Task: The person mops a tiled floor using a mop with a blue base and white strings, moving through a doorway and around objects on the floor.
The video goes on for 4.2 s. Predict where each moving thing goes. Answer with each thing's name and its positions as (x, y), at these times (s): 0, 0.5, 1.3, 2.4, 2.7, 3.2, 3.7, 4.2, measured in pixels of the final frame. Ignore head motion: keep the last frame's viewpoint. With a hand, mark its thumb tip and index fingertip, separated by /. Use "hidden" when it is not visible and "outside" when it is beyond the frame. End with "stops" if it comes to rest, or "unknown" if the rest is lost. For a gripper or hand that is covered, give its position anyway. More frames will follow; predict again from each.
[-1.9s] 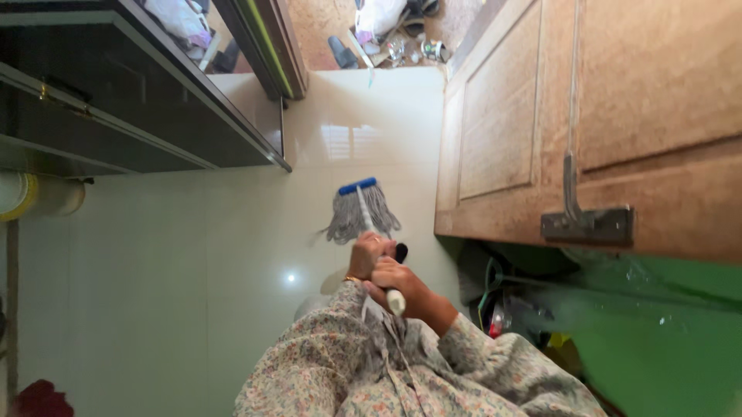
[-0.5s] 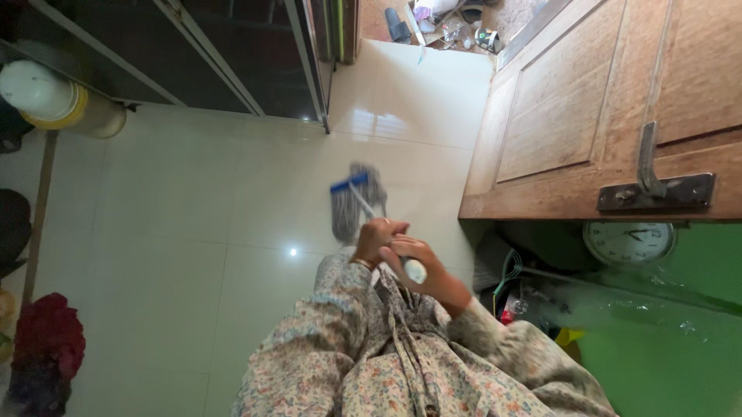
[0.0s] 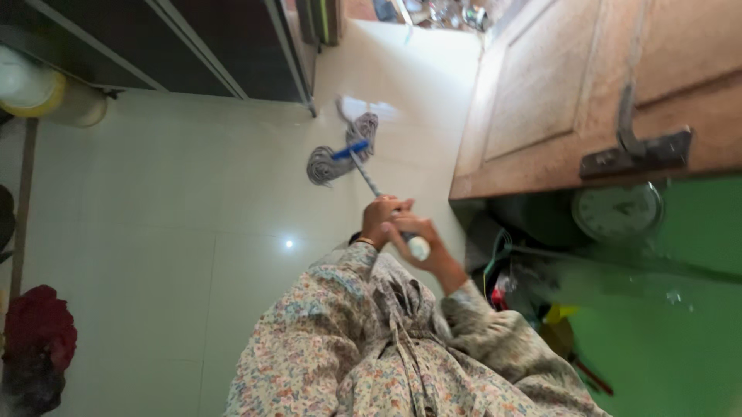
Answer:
string mop with blue base: (352, 154) (434, 227) (471, 166) (323, 263) (267, 292) outside (292, 323) (325, 369)
left hand: (413, 204)/(404, 214) (472, 268)/(474, 257) (484, 251)/(475, 248) (370, 308)/(360, 315) (340, 335)/(329, 340) (347, 401)/(342, 397) (354, 329)/(353, 329) (381, 375)/(376, 372)
right hand: (386, 227)/(392, 228) (466, 265)/(467, 275) (464, 265)/(471, 272) (333, 393)/(345, 395) (308, 393)/(315, 399) outside (324, 383)/(329, 394) outside

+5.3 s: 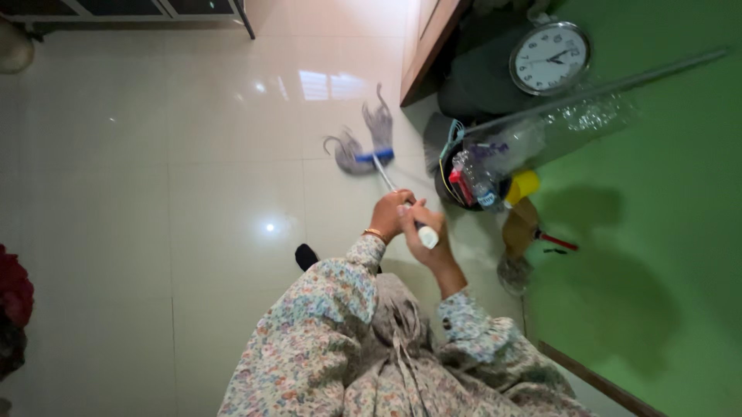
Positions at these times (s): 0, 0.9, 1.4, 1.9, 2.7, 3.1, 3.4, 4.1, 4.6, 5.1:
string mop with blue base: (376, 160) (368, 149) (395, 224) (327, 225) (216, 356) (155, 345) (96, 298) outside (145, 263) (253, 383)
left hand: (421, 203)/(411, 207) (403, 213)/(394, 212) (413, 230)/(411, 223) (375, 228)/(372, 233) (294, 290)/(292, 292) (240, 321)/(240, 316) (221, 308)/(214, 315) (226, 339)/(223, 343) (263, 292)/(251, 292) (334, 332)/(331, 327)
right hand: (402, 210)/(405, 216) (383, 239)/(388, 245) (384, 248)/(386, 248) (349, 281)/(356, 283) (243, 309)/(260, 328) (194, 396)/(213, 395) (176, 368)/(187, 367) (170, 367)/(192, 385) (204, 359)/(211, 362) (269, 370)/(281, 381)

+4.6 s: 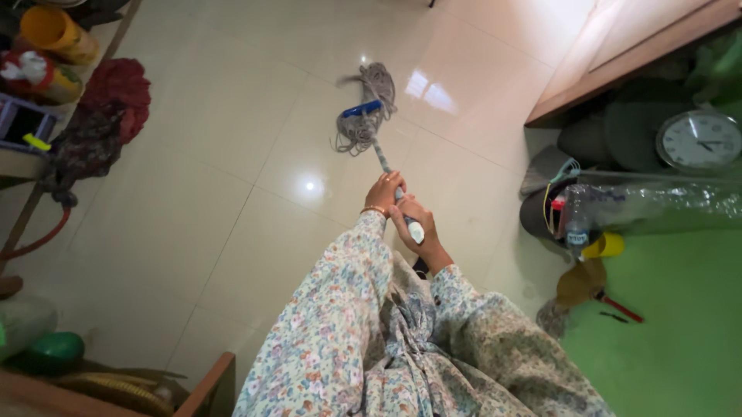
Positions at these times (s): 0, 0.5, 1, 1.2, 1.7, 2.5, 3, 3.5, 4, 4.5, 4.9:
string mop with blue base: (364, 114) (398, 257) (446, 227) (470, 177) (501, 300) (538, 209) (568, 235) (566, 378) (572, 263) (470, 299) (359, 292)
left hand: (413, 195)/(401, 192) (468, 256)/(461, 252) (475, 260)/(468, 259) (463, 248)/(464, 240) (510, 328)/(502, 320) (519, 264)/(519, 248) (545, 294)/(534, 287) (520, 335)/(537, 349) (534, 318)/(529, 309) (509, 355)/(505, 348) (422, 319)/(416, 324)
right hand: (393, 208)/(393, 215) (465, 237)/(462, 254) (471, 271)/(471, 279) (464, 266)/(465, 276) (518, 343)/(516, 351) (517, 287)/(516, 294) (553, 300)/(555, 315) (561, 375)/(558, 392) (547, 351)/(548, 361) (524, 397)/(520, 400) (444, 386)/(442, 387)

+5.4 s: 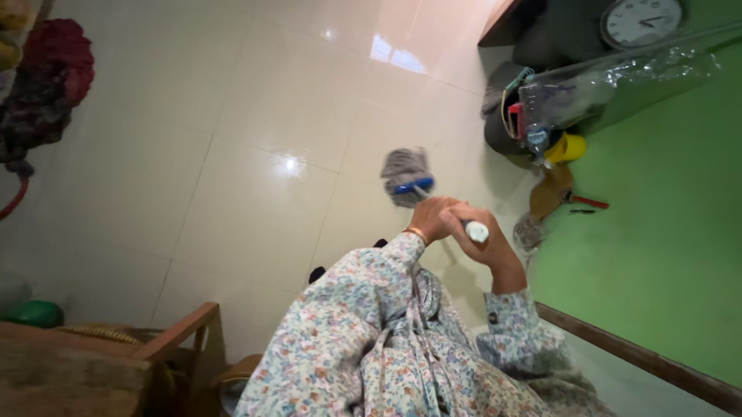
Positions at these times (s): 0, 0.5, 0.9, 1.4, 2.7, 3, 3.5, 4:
string mop with blue base: (415, 188) (250, 179) (203, 209) (332, 232) (394, 335) (314, 343) (257, 345) (393, 359)
left hand: (465, 213)/(463, 206) (321, 224)/(320, 225) (309, 247)/(303, 249) (377, 256)/(371, 263) (430, 340)/(425, 336) (375, 353)/(373, 345) (349, 363)/(347, 363) (407, 374)/(404, 369)
right hand: (443, 220)/(449, 224) (301, 256)/(307, 262) (285, 277)/(285, 277) (321, 280)/(332, 290) (400, 385)/(404, 386) outside/(358, 416) (348, 409)/(346, 408) outside

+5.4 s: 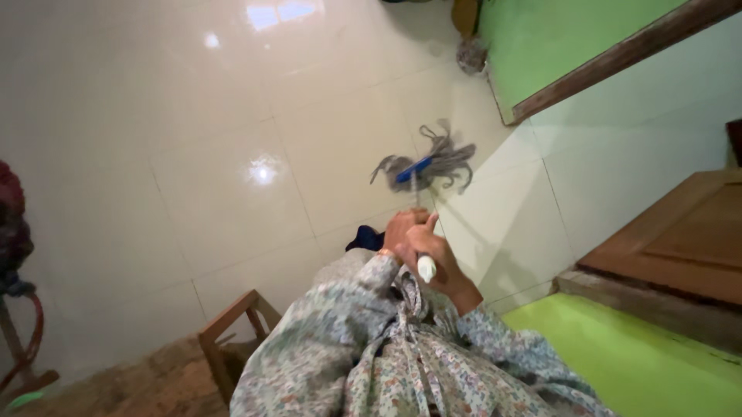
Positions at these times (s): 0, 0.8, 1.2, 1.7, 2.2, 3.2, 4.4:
string mop with blue base: (414, 174) (395, 34) (495, 124) (512, 107) (553, 101) (712, 135) outside
left hand: (437, 220)/(429, 225) (429, 115)/(420, 106) (539, 169)/(529, 172) (511, 165)/(505, 164) (517, 174)/(520, 169) (669, 208)/(656, 204) outside/(741, 141)
right hand: (398, 246)/(414, 255) (423, 115)/(434, 121) (547, 161)/(557, 168) (531, 157)/(542, 172) (545, 173)/(550, 192) (729, 216)/(731, 215) outside

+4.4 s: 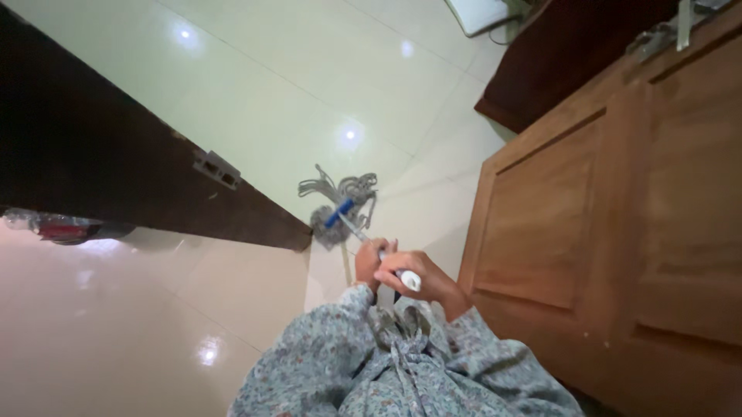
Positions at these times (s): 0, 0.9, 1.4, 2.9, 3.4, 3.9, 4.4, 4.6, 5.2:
string mop with blue base: (341, 214) (343, 173) (373, 219) (389, 208) (389, 200) (349, 182) (390, 138) (420, 177) (406, 262)
left hand: (396, 246)/(387, 250) (397, 208)/(390, 210) (419, 209)/(421, 206) (421, 245)/(413, 251) (430, 250)/(420, 252) (389, 238)/(384, 243) (408, 199)/(403, 196) (444, 232)/(440, 228) (453, 279)/(448, 277)
right hand: (379, 274)/(385, 273) (389, 223)/(391, 223) (408, 217)/(406, 215) (402, 261)/(407, 270) (412, 264)/(420, 269) (376, 266)/(387, 268) (392, 207)/(393, 208) (432, 236)/(434, 241) (455, 280)/(452, 283)

